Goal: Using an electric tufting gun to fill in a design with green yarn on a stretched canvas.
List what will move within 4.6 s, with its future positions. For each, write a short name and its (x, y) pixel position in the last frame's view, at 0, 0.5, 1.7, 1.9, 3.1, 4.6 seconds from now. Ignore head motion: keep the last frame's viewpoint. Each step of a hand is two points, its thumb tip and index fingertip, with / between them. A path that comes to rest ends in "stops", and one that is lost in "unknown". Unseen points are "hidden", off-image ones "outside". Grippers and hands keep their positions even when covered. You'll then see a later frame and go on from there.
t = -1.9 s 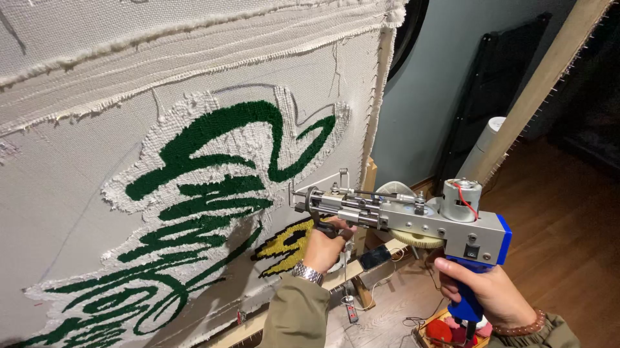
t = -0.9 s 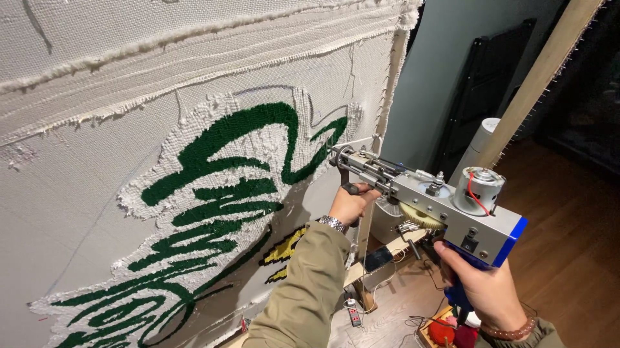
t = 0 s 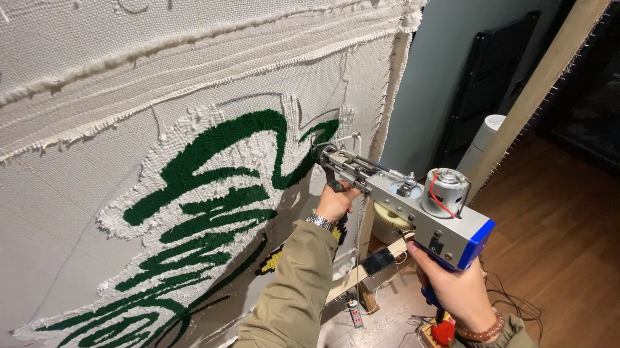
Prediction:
silver and blue electric tufting gun: (412, 209) (399, 215) (406, 205) (414, 209) (460, 222) (440, 218)
left hand: (360, 191)/(344, 194) (351, 190)/(343, 207) (359, 175)/(358, 174) (360, 182)/(349, 202) (370, 194)/(365, 179) (380, 204)/(371, 201)
right hand: (411, 246)/(417, 240) (396, 254)/(401, 240) (399, 242)/(407, 253) (412, 250)/(421, 262) (459, 267)/(468, 286) (440, 263)/(444, 269)

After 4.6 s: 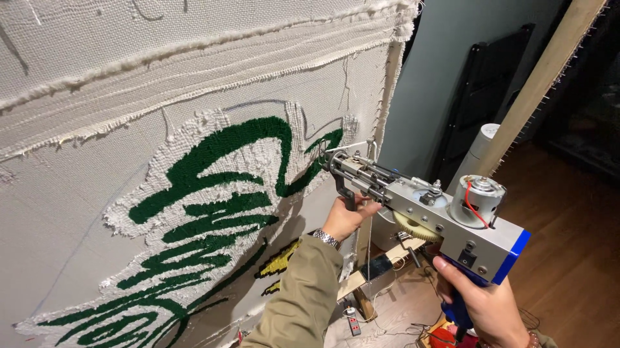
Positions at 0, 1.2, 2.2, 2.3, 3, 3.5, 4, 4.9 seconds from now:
silver and blue electric tufting gun: (436, 218) (417, 200) (428, 204) (441, 212) (447, 221) (438, 213) (409, 209) (406, 206)
left hand: (378, 206)/(369, 203) (371, 192)/(363, 190) (367, 190)/(354, 188) (379, 196)/(363, 198) (387, 211)/(384, 211) (384, 210)/(384, 210) (369, 202)/(355, 201) (359, 187)/(363, 183)
right hand: (435, 260)/(440, 266) (412, 237)/(415, 241) (425, 243)/(430, 245) (440, 253)/(445, 254) (452, 265)/(455, 272) (440, 255)/(448, 265) (414, 252)/(419, 246) (404, 242)/(411, 245)

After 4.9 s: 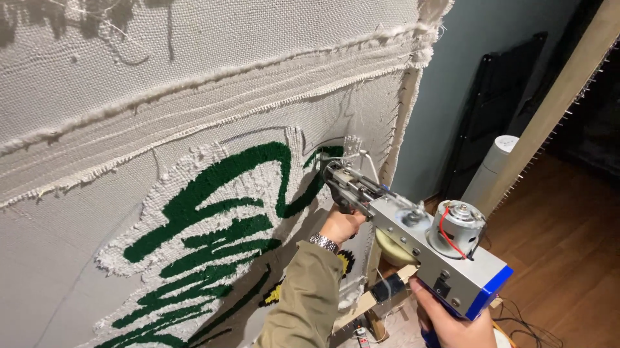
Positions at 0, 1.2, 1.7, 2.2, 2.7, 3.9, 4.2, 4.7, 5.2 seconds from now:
silver and blue electric tufting gun: (415, 237) (490, 253) (462, 245) (466, 247) (445, 236) (408, 236) (414, 229) (425, 234) (492, 250)
left hand: (364, 211)/(369, 207) (410, 240)/(415, 237) (397, 242)/(401, 239) (399, 245)/(402, 239) (390, 231)/(389, 231) (363, 215)/(366, 209) (366, 213)/(358, 230) (372, 212)/(364, 222) (406, 222)/(391, 227)
right hand: (413, 284)/(421, 288) (496, 311)/(498, 316) (470, 301)/(476, 303) (471, 301)/(478, 312) (451, 293)/(460, 307) (407, 286)/(415, 291) (412, 281)/(420, 287) (424, 283)/(432, 288) (492, 305)/(499, 317)

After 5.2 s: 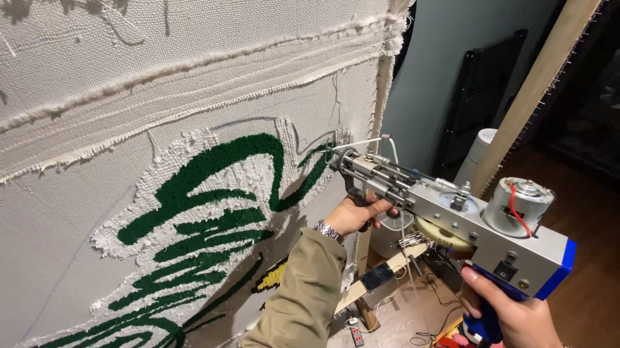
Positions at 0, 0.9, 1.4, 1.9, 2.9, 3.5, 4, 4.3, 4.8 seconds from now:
silver and blue electric tufting gun: (465, 224) (499, 239) (471, 233) (464, 228) (435, 215) (393, 223) (399, 218) (405, 210) (413, 211)
left hand: (389, 204)/(375, 209) (411, 227)/(410, 229) (393, 231)/(399, 227) (391, 226)/(396, 224) (377, 210)/(381, 213) (352, 207)/(346, 212) (356, 206)/(348, 206) (359, 201)/(354, 206) (363, 197)/(356, 206)
right hand: (464, 271)/(470, 282) (502, 289)/(504, 284) (478, 279)/(479, 281) (472, 274)/(475, 279) (437, 257)/(448, 273) (399, 272)/(411, 250) (395, 262)/(397, 263) (400, 257)/(399, 256) (408, 253)/(414, 254)

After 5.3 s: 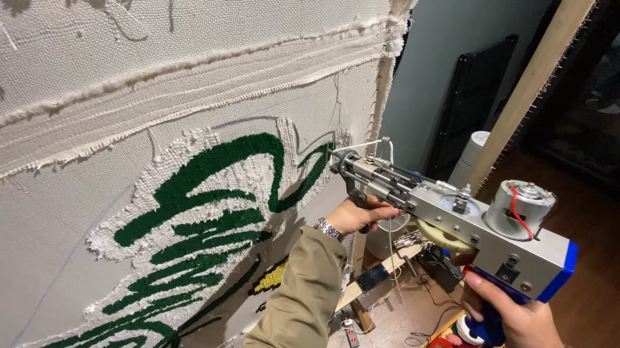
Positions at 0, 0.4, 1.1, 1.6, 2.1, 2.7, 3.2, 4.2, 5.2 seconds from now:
silver and blue electric tufting gun: (465, 226) (459, 230) (434, 217) (413, 212) (390, 217) (402, 210) (419, 210) (458, 221) (410, 210)
left hand: (396, 212)/(395, 212) (396, 220)/(395, 225) (383, 215)/(385, 218) (372, 209)/(355, 216) (349, 207)/(345, 218) (359, 196)/(358, 198) (368, 202)/(360, 207) (391, 218)/(394, 219) (371, 208)/(360, 214)
right hand: (468, 275)/(471, 278) (464, 279)/(467, 287) (440, 265)/(445, 273) (417, 260)/(426, 279) (394, 263)/(400, 249) (399, 253)/(401, 255) (418, 255)/(424, 251) (464, 270)/(472, 288) (414, 259)/(422, 263)

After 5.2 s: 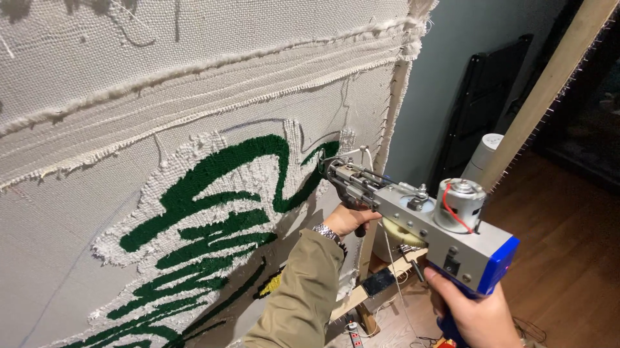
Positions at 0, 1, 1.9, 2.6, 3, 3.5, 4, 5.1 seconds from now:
silver and blue electric tufting gun: (423, 219) (419, 220) (477, 239) (450, 227) (434, 224) (419, 223) (426, 221) (481, 245)
left hand: (382, 215)/(370, 221) (371, 203)/(370, 200) (406, 223)/(407, 227) (396, 223)/(392, 222) (385, 216)/(369, 219) (371, 211)/(356, 208) (375, 205)/(377, 198) (403, 231)/(406, 237)
right hand: (429, 273)/(437, 277) (417, 268)/(416, 261) (481, 292)/(486, 304) (454, 279)/(455, 282) (438, 272)/(448, 293) (423, 272)/(416, 264) (425, 269)/(422, 260) (492, 300)/(499, 308)

